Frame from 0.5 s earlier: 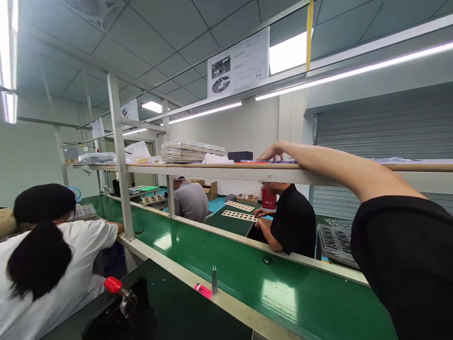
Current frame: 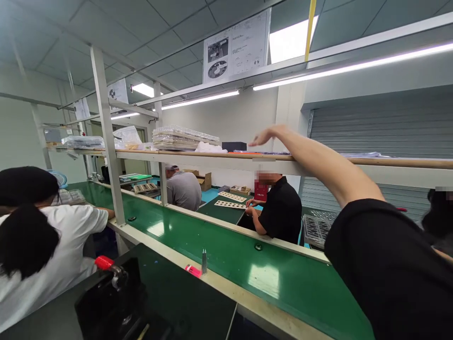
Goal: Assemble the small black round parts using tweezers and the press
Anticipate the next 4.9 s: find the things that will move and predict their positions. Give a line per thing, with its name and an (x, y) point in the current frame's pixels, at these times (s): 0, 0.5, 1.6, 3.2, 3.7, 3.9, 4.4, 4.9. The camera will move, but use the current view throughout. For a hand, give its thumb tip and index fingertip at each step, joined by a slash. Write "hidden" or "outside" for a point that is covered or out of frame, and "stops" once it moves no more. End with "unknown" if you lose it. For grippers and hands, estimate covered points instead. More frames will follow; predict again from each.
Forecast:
right hand: (241, 143)/(246, 143) (270, 332)/(263, 327) outside/(272, 328) unknown

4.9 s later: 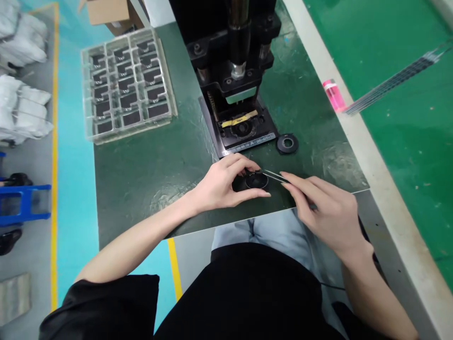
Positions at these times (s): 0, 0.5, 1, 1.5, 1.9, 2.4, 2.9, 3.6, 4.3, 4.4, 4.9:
metal tweezers: (285, 180) (274, 181) (276, 181) (270, 186) (270, 185) (268, 183) stops
left hand: (268, 199)/(259, 171) (270, 199)/(261, 171) (267, 204)/(270, 174) (263, 204)/(265, 174) (261, 201)/(264, 173) (259, 200)/(265, 172) (265, 198)/(273, 173) (266, 196)/(268, 163) (267, 197)/(271, 166) (267, 198)/(271, 165) (270, 199)/(268, 165)
right hand: (290, 190)/(281, 177) (283, 186)/(277, 181) (284, 186)/(282, 187) (278, 188)/(273, 187) (275, 189)/(273, 187) (275, 186)/(274, 191) (271, 189)/(266, 187) (270, 184)/(264, 188) (269, 183)/(267, 187) (269, 183)/(267, 187) (272, 184)/(271, 191)

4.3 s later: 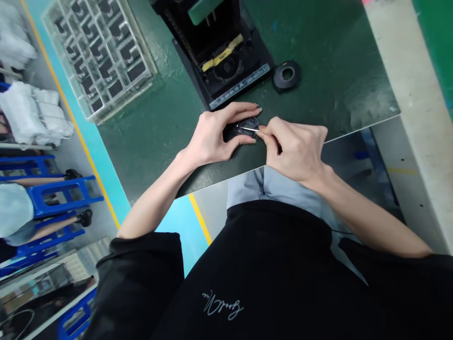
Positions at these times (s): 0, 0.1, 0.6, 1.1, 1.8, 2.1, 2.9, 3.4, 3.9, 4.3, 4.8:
metal tweezers: (258, 131) (258, 132) (260, 131) (259, 127) (260, 125) (261, 125) (259, 126) (259, 128) (261, 129) (286, 114) (392, 109)
left hand: (259, 147)/(263, 110) (260, 147)/(262, 109) (262, 146)/(259, 110) (261, 149)/(254, 107) (257, 143)/(255, 103) (258, 144)/(254, 104) (262, 146)/(254, 107) (264, 145)/(251, 107) (263, 146)/(249, 112) (261, 145)/(254, 104) (254, 156)/(253, 146)
right hand: (263, 131)/(263, 139) (263, 132)/(262, 139) (265, 131)/(266, 141) (269, 129)/(269, 136) (267, 126)/(260, 126) (266, 127)/(259, 127) (263, 126)/(261, 128) (261, 127)/(264, 131) (264, 127)/(264, 130) (281, 118)/(278, 115) (377, 116)/(373, 107)

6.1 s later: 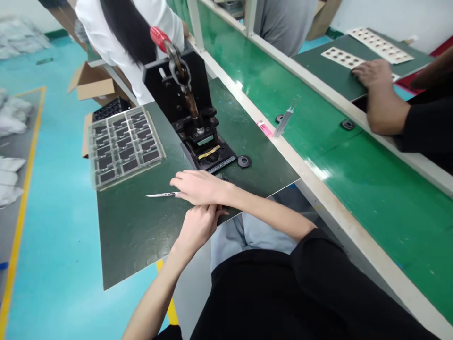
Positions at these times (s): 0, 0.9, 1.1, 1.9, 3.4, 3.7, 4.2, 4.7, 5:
black round plastic part: (225, 186) (225, 186) hidden hidden (217, 198) (216, 199) (217, 199) (225, 191) (228, 195)
black round plastic part: (280, 119) (298, 132) (304, 159) (268, 166) stops
thin silver metal rod: hidden hidden hidden hidden hidden hidden (297, 123) (319, 128) (272, 144)
left hand: (219, 210)/(217, 209) (225, 199)/(222, 204) (243, 193)/(236, 191) (234, 204)/(231, 193) (235, 195)/(227, 195) (235, 196)/(227, 195) (236, 196)/(228, 196) (232, 195)/(227, 184) (231, 198)/(233, 190)
right hand: (179, 194)/(176, 190) (292, 132)/(292, 129) (302, 156)/(299, 155) (232, 210)/(228, 203) (292, 110)/(290, 113) (290, 110)/(289, 115) (301, 116)/(298, 122) (317, 121)/(311, 133) (269, 141)/(266, 144)

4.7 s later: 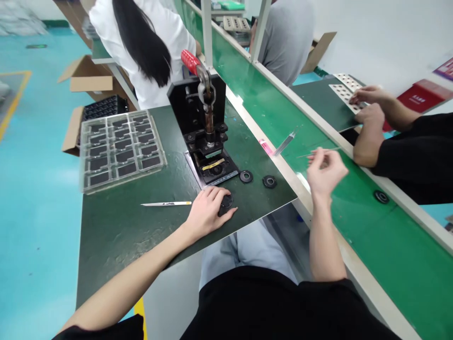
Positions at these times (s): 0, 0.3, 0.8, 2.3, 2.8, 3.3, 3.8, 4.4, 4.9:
thin silver metal rod: (319, 153) (280, 164) (223, 164) (248, 185) (246, 188) (237, 195) (244, 194) (253, 185) (248, 184)
left hand: (235, 208)/(230, 197) (234, 211)/(236, 203) (233, 213)/(237, 204) (237, 213)/(227, 192) (237, 213)/(227, 194) stops
right hand: (318, 147)/(311, 156) (279, 162)/(274, 163) (218, 166)/(217, 168) (233, 194)/(234, 197) (233, 196)/(232, 199) (230, 197)/(230, 202) (254, 184)/(244, 179) (263, 183)/(262, 172) (244, 187)/(240, 189)

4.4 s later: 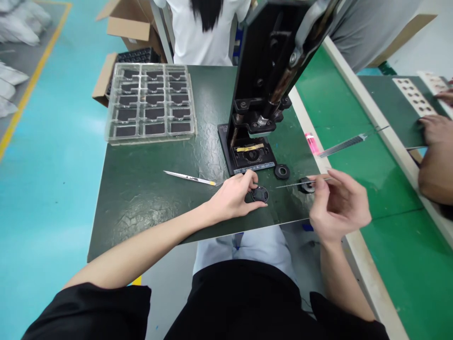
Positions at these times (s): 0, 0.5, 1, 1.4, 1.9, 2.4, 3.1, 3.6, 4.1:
thin silver metal rod: (302, 183) (293, 181) (302, 176) (273, 187) hidden hidden (338, 185) (287, 151) (274, 146)
right hand: (315, 185)/(324, 171) (287, 183)/(281, 184) (295, 180)/(288, 172) (280, 189)/(272, 186) (262, 189)/(262, 192) (286, 176)/(284, 177) (308, 181)/(304, 172) (265, 151)/(263, 151) (254, 146)/(256, 149)

